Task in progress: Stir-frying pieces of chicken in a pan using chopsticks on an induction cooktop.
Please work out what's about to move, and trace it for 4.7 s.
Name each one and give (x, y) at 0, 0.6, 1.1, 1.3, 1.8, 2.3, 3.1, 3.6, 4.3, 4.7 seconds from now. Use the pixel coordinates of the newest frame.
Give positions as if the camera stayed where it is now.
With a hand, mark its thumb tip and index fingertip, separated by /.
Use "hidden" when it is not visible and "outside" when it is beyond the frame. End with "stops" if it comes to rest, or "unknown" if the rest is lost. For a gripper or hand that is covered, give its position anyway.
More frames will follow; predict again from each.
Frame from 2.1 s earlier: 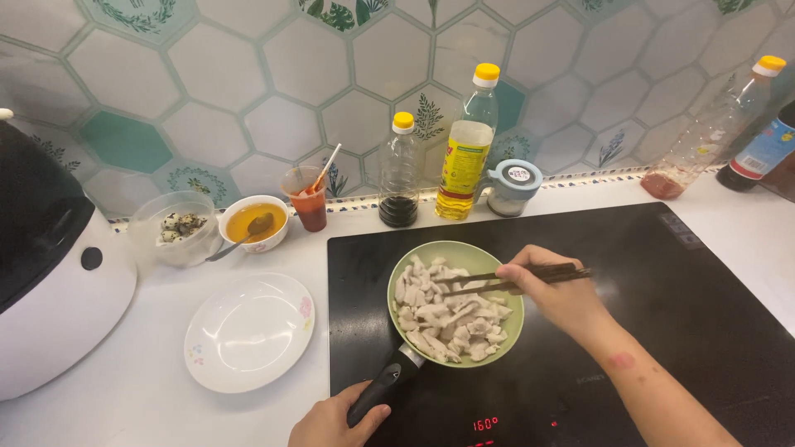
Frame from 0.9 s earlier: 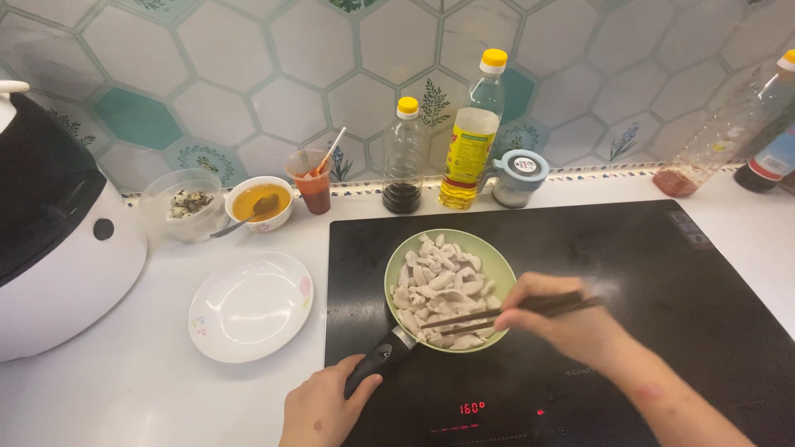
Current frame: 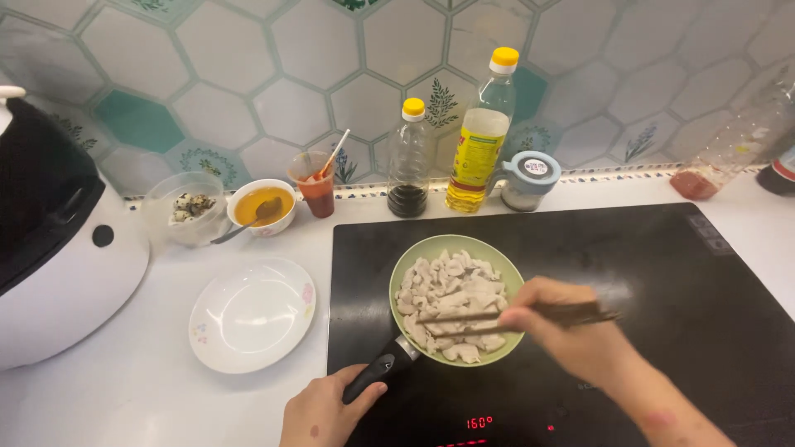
dark wooden chopsticks: (517, 320) (529, 255) (493, 301) (510, 282) (535, 287) (554, 282) (520, 323) (521, 288) (556, 256) (523, 282)
chicken pieces: (452, 304) (465, 306) (460, 310) (467, 310) (464, 314) (468, 305) (461, 307) (465, 307) (472, 305) (466, 311)
right hand: (514, 310)/(515, 311) (527, 246)/(526, 250) (486, 287)/(484, 292) (489, 282)/(495, 279) (522, 270)/(525, 286) (540, 280)/(543, 281) (506, 332)/(515, 324) (507, 291)/(516, 289) (532, 246)/(541, 254) (507, 276)/(509, 281)

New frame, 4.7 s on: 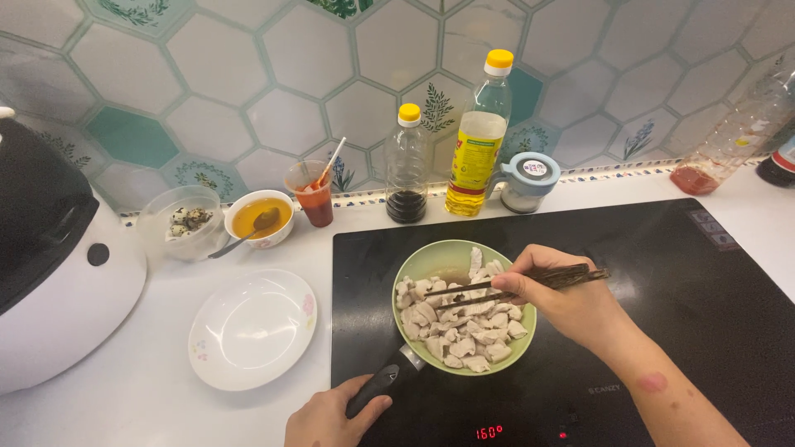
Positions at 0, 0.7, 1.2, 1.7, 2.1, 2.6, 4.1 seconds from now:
dark wooden chopsticks: (517, 286) (529, 289) (534, 292) (551, 287) (531, 289) (530, 303) (528, 292)
right hand: (501, 280)/(503, 285) (512, 287)/(519, 290) (527, 277)/(530, 291) (540, 266)/(544, 283) (526, 279)/(528, 288) (516, 309)/(519, 305) (517, 274)/(520, 288)

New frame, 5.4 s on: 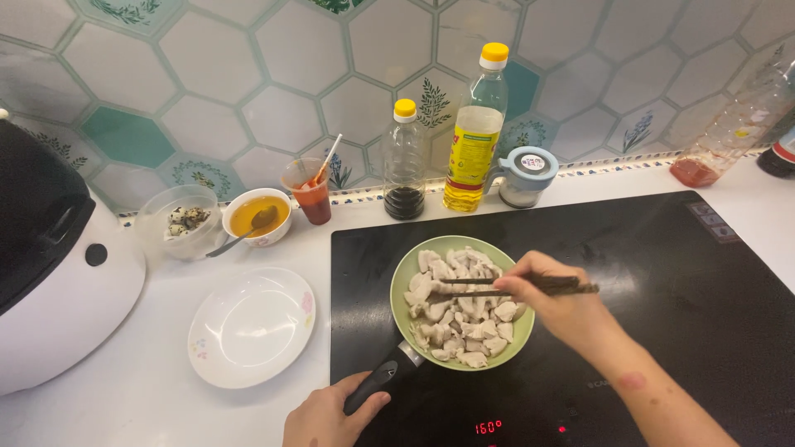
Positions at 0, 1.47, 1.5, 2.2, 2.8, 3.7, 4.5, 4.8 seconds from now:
dark wooden chopsticks: (514, 288) (539, 287) (542, 282) (550, 271) (526, 317) (531, 322) (517, 314) (522, 289)
chicken pieces: (462, 308) (446, 316) (446, 316) (459, 304) (454, 300) (453, 302) (451, 302) (457, 296)
right hand: (503, 284)/(507, 285) (529, 259)/(536, 283) (534, 257)/(538, 279) (537, 267)/(538, 270) (510, 332)/(521, 322) (505, 336)/(520, 323) (510, 307)/(515, 311) (508, 284)/(515, 289)

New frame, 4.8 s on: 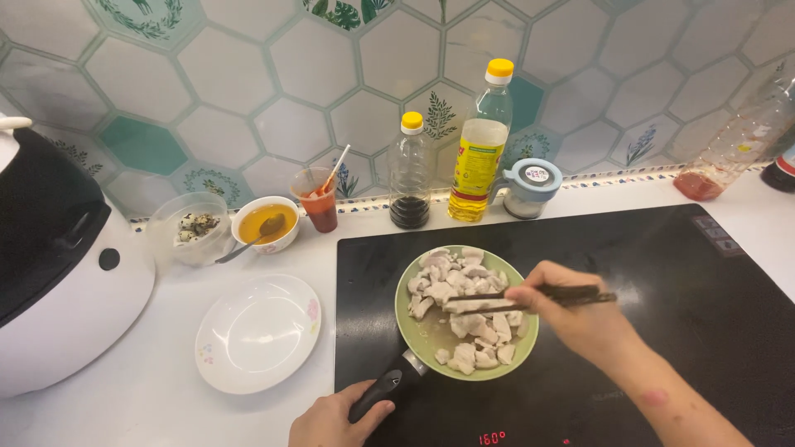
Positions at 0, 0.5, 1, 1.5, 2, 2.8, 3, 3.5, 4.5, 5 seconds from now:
dark wooden chopsticks: (529, 299) (518, 285) (535, 268) (522, 288) (564, 259) (545, 289) (557, 264) (516, 282) (536, 291) (553, 292)
chicken pieces: (465, 305) (463, 317) (472, 315) (467, 319) (474, 312) (468, 319) (468, 316) (468, 322) (472, 315) (466, 318)
right hand: (515, 294)/(522, 299) (504, 272)/(510, 284) (517, 262)/(526, 267) (512, 275)/(513, 284) (545, 256)/(554, 260) (531, 287)/(534, 289) (537, 263)/(541, 266) (502, 278)/(512, 280) (519, 286)/(524, 288) (541, 282)/(541, 290)

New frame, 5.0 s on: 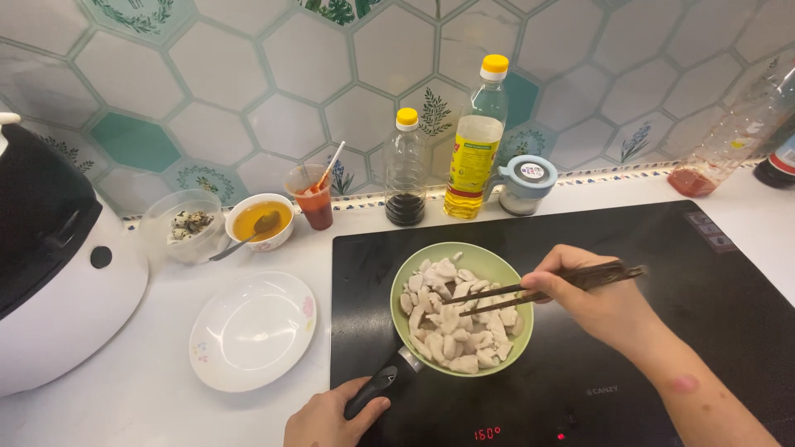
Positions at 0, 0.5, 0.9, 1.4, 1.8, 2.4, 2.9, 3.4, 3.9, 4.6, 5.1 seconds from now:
dark wooden chopsticks: (544, 287) (542, 279) (542, 293) (539, 285) (540, 292) (550, 282) (560, 281) (548, 302) (549, 284) (519, 327) (516, 255)
right hand: (533, 277)/(533, 285) (526, 281)/(531, 278) (528, 295)/(532, 296) (518, 293)/(529, 286) (525, 291)/(530, 296) (541, 282)/(543, 283) (548, 269)/(548, 278) (535, 284)/(536, 299) (539, 282)/(540, 283) (505, 332)/(512, 328) (508, 252)/(507, 254)

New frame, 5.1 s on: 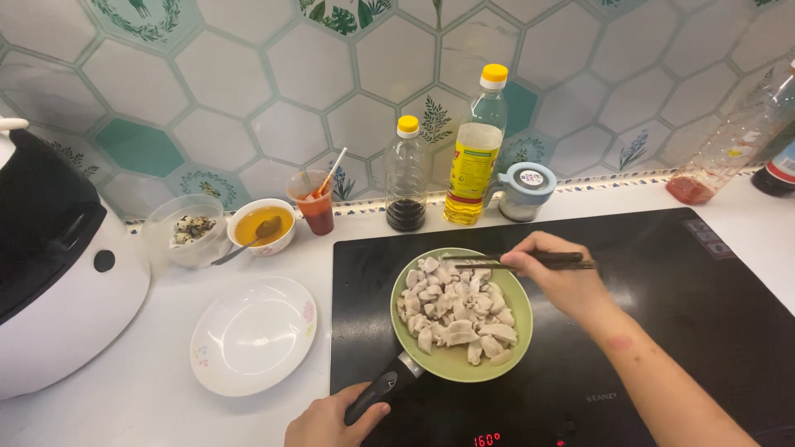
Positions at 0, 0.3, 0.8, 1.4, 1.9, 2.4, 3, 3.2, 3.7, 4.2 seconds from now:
dark wooden chopsticks: (519, 261) (520, 275) (542, 257) (494, 312) (541, 268) (532, 267) (518, 301) (551, 267) (540, 306) (555, 266)
right hand: (511, 257)/(511, 259) (503, 258)/(510, 275) (521, 247)/(528, 254) (478, 307)/(481, 308) (532, 256)/(529, 262) (521, 256)/(524, 266) (507, 298)/(510, 301) (540, 259)/(539, 265) (531, 293)/(536, 290) (536, 262)/(544, 267)

